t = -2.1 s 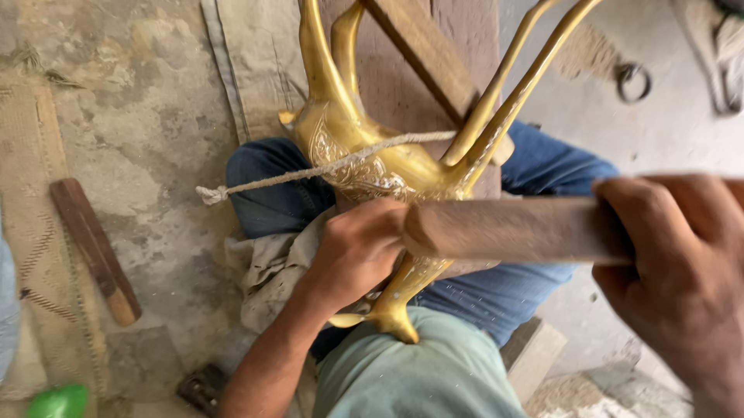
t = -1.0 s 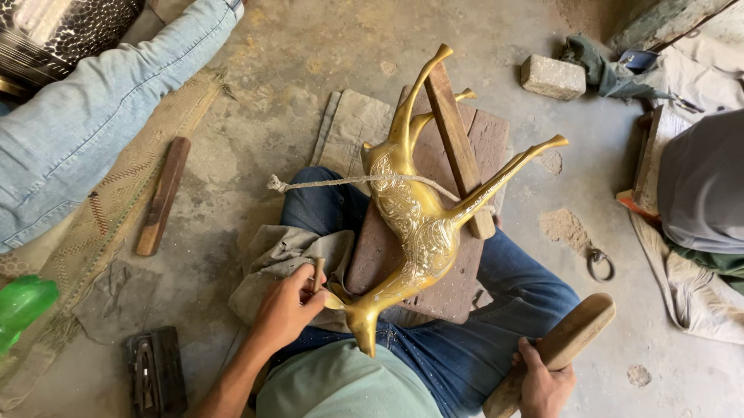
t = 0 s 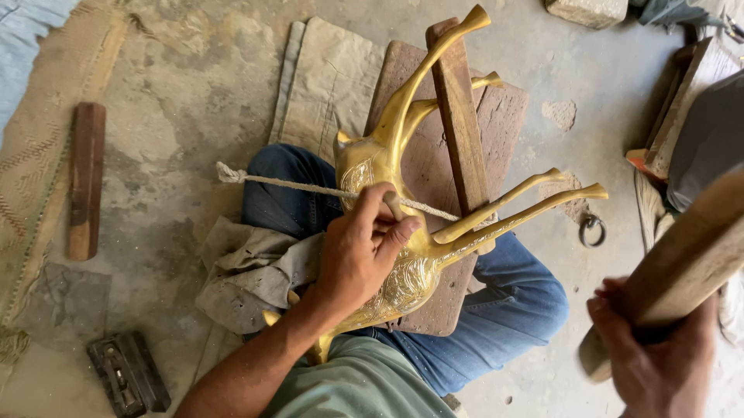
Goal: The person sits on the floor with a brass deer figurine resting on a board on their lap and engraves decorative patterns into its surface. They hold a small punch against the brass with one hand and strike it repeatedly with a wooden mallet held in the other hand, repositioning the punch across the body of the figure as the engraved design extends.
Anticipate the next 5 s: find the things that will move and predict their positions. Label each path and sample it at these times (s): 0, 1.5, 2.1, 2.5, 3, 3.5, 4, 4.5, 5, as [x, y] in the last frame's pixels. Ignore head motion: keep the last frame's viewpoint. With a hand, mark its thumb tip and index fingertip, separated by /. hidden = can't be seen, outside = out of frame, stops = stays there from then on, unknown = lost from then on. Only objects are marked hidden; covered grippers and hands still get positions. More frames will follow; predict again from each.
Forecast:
wooden mallet: [680, 269] [542, 328] [587, 335] [583, 266] [518, 243] [481, 142] [546, 244] [521, 348] [560, 369]
small metal punch: [395, 209] [466, 258] [466, 260] [444, 230] [409, 222] [374, 214] [431, 219] [464, 270] [465, 265]
left hand: [420, 217]/[403, 190] [457, 258]/[489, 249] [445, 246]/[479, 247] [438, 239]/[448, 222] [407, 238]/[396, 218] [401, 229]/[386, 210] [439, 235]/[431, 213] [448, 251]/[477, 260] [439, 263]/[480, 258]
right hand: [596, 303]/[646, 279] [554, 366]/[585, 324] [539, 355]/[579, 328] [578, 309]/[597, 254] [586, 255]/[555, 196] [535, 203]/[550, 132] [605, 284]/[587, 220] [496, 363]/[533, 346] [510, 354]/[570, 351]

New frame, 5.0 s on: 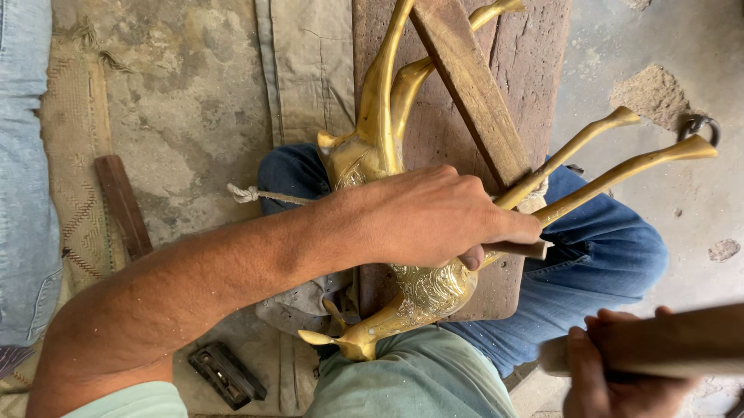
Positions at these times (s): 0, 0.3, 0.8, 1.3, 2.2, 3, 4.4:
wooden mallet: [657, 346] [624, 262] [603, 174] [597, 124] [574, 130] [543, 158] [610, 198]
small metal punch: [511, 247] [503, 229] [448, 201] [417, 209] [393, 189] hidden [464, 189]
left hand: [478, 251]/[530, 234] [461, 222]/[511, 211] [456, 228]/[448, 196] [440, 231]/[423, 205] [421, 204]/[398, 203] [434, 208]/[412, 202] [465, 212]/[456, 188]
right hand: [587, 332]/[670, 322] [618, 297]/[665, 261] [673, 242]/[678, 164] [665, 205]/[688, 115] [688, 178]/[685, 58] [658, 156]/[594, 74] [695, 253]/[686, 176]

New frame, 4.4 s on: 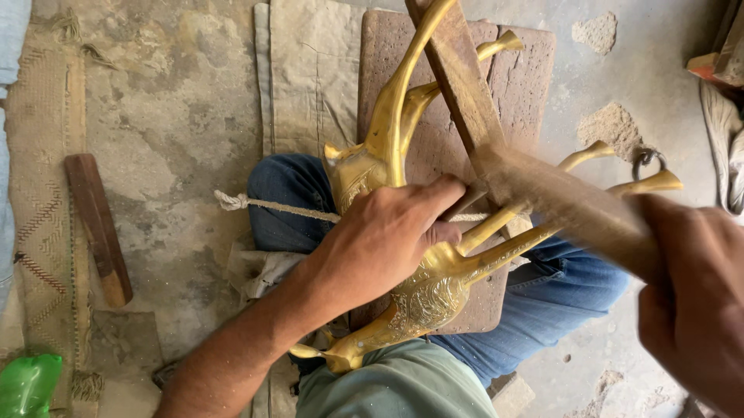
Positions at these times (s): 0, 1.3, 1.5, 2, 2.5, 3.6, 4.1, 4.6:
wooden mallet: [587, 218] [588, 262] [566, 295] [628, 279] [630, 173] [585, 203] [679, 212] [613, 234]
small metal punch: [460, 204] [471, 220] [484, 234] [486, 232] [395, 178] [373, 204] [423, 232] [472, 232]
left hand: [460, 226]/[452, 203] [460, 234]/[459, 215] [464, 229]/[490, 216] [458, 230]/[493, 217] [418, 198]/[398, 189] [400, 225]/[389, 208] [442, 251]/[431, 215] [466, 251]/[478, 226]
right hand: [660, 270]/[652, 201] [632, 329]/[639, 251] [576, 349]/[610, 296] [560, 301]/[625, 289] [627, 257]/[670, 176] [686, 244]/[676, 164] [700, 289]/[723, 246] [662, 266]/[680, 228]

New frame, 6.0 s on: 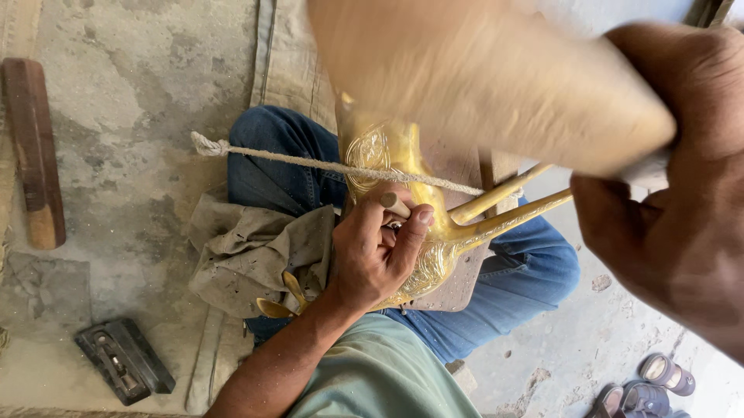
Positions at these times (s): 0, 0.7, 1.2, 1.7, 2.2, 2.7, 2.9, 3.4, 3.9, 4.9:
wooden mallet: [506, 87] [517, 211] [598, 109] [563, 146] [553, 153] [558, 174] [555, 182] [554, 175] [550, 207] [586, 167]
small metal punch: [398, 208] [408, 195] [416, 186] [412, 186] [414, 191] hidden hidden hidden hidden [419, 178]
left hand: [428, 208]/[418, 206] [401, 215]/[380, 191] [438, 198]/[428, 171] [434, 202]/[421, 183] [437, 205]/[425, 185] [439, 213]/[435, 185] [436, 216]/[432, 192] [430, 217]/[429, 191] [426, 222]/[418, 200] [437, 196]/[425, 170]
right hand: [608, 142]/[550, 99] [632, 216]/[608, 147] [669, 179]/[681, 90] [657, 158]/[618, 96] [646, 163]/[613, 100] [647, 181]/[620, 113] [651, 188]/[619, 128] [674, 231]/[631, 166] [656, 233]/[628, 168] [653, 213]/[635, 156]

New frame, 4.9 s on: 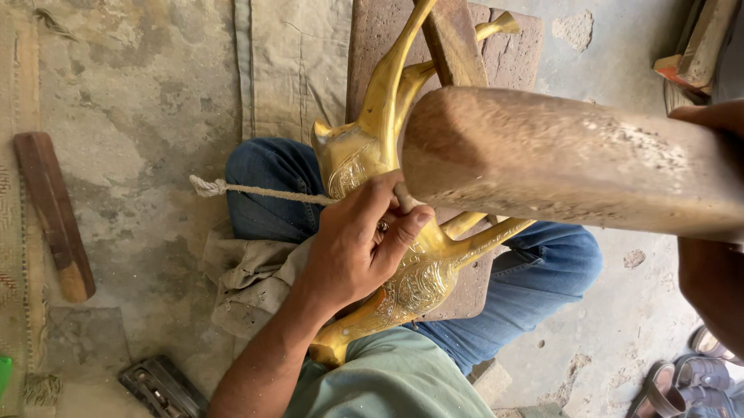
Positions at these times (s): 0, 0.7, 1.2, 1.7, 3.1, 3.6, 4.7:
wooden mallet: [581, 163] [549, 165] [562, 154] [588, 141] [655, 1] [647, 12] [562, 190]
small metal punch: [406, 199] [409, 200] [411, 200] [386, 187] [399, 182] [400, 183] [388, 179]
left hand: [426, 215]/[411, 189] [425, 216]/[419, 190] [428, 215]/[415, 195] [413, 200]/[402, 180] [418, 195]/[407, 175] [420, 197]/[408, 175] [404, 196]/[405, 174]
right hand: [660, 205]/[631, 147] [676, 173]/[615, 126] [680, 214]/[630, 157] [679, 210]/[636, 161] [616, 107]/[611, 41] [675, 129]/[611, 64] [660, 202]/[621, 152]

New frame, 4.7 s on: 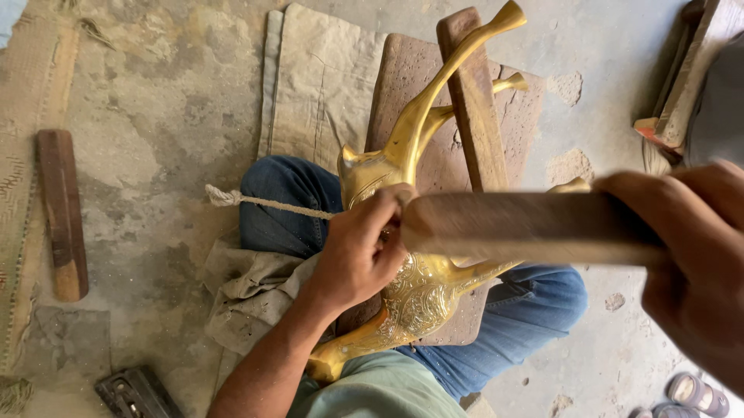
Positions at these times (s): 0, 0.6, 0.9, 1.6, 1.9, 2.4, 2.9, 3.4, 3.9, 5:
wooden mallet: [558, 228] [559, 342] [559, 331] [662, 294] [562, 267] [568, 240] [660, 214] [617, 235] [588, 267] [595, 284]
small metal punch: [402, 204] [323, 236] [356, 239] [471, 241] [472, 239] [449, 227] [476, 224] [475, 235] [467, 243] [468, 252]
left hand: [416, 221]/[418, 201] [339, 235]/[327, 215] [384, 254]/[359, 225] [454, 251]/[489, 225] [448, 243]/[484, 225] [451, 250]/[446, 219] [477, 259]/[472, 219] [475, 270]/[484, 224] [464, 276]/[466, 243] [460, 280]/[460, 245]
right hand: [644, 245]/[611, 198] [530, 320]/[540, 319] [532, 313]/[545, 314] [576, 307]/[617, 288] [556, 288]/[568, 262] [619, 283]/[628, 241] [640, 301]/[666, 237] [639, 309]/[641, 251] [629, 318]/[651, 258] [601, 331]/[636, 276]

